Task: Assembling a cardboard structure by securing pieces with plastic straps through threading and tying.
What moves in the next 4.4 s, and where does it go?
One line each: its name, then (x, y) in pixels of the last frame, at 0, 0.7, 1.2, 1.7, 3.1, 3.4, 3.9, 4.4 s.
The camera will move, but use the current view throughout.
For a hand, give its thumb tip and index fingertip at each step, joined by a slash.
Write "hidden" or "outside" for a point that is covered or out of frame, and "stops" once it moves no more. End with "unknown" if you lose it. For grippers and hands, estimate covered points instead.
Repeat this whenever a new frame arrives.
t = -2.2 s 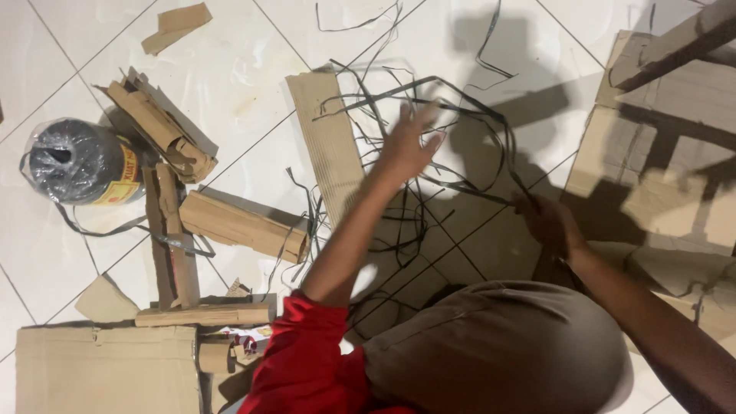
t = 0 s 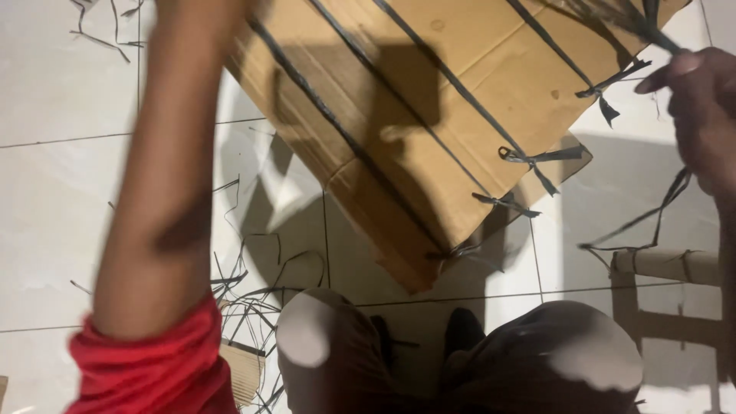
cardboard-wrapped chair tied with straps: (449, 103) (425, 100) (436, 92) (426, 93) (434, 113) stops
bunch of dark plastic straps: (644, 29) (595, 97) (603, 70) (530, 70) (482, 63) (464, 65) outside outside
left hand: (322, 4)/outside (333, 129)/(344, 119) (322, 132)/(332, 122) (234, 125)/(253, 117) (463, 154)/(490, 71) (470, 140)/(487, 52) (470, 131)/(482, 57) (432, 168)/(459, 126)
right hand: (697, 50)/(653, 87) outside (646, 16)/outside (579, 135)/(574, 176) (575, 89)/(586, 62) (546, 99)/(553, 96) outside/(707, 34) outside

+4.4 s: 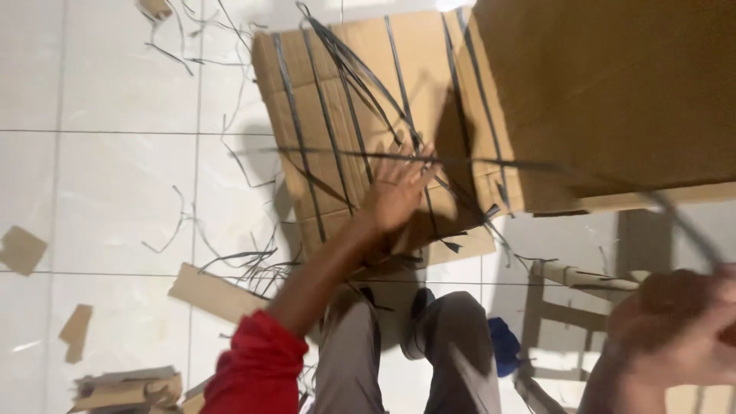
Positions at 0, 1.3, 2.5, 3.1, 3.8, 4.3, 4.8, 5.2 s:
single dark plastic strap: (529, 166) hidden hidden outside outside outside outside outside

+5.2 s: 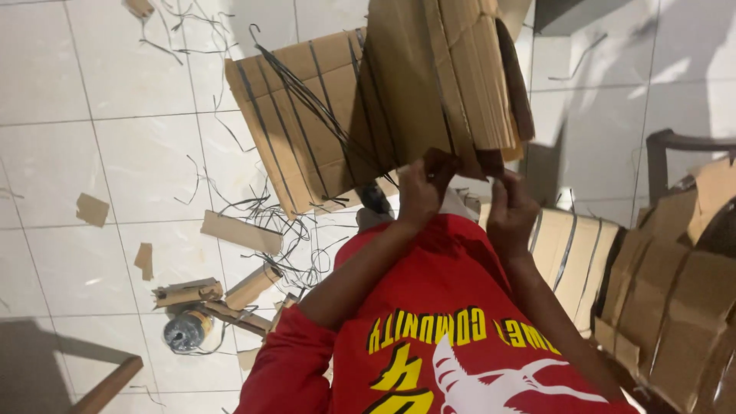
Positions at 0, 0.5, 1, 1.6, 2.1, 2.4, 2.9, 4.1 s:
single dark plastic strap: (444, 115) (470, 118) (478, 123) (479, 131) (476, 124) (466, 123) (451, 119) (433, 121)
left hand: (460, 163)/(454, 165) (480, 163)/(478, 165) (485, 164)/(483, 158) (485, 174)/(485, 171) (491, 171)/(485, 178) (490, 163)/(484, 167) (471, 155)/(471, 158) (453, 157)/(458, 151)
right hand: (500, 180)/(491, 178) (501, 171)/(500, 185) (509, 173)/(509, 187) (516, 171)/(524, 180) (499, 160)/(497, 173) (502, 156)/(499, 172) (483, 166)/(478, 156) (457, 196)/(459, 196)

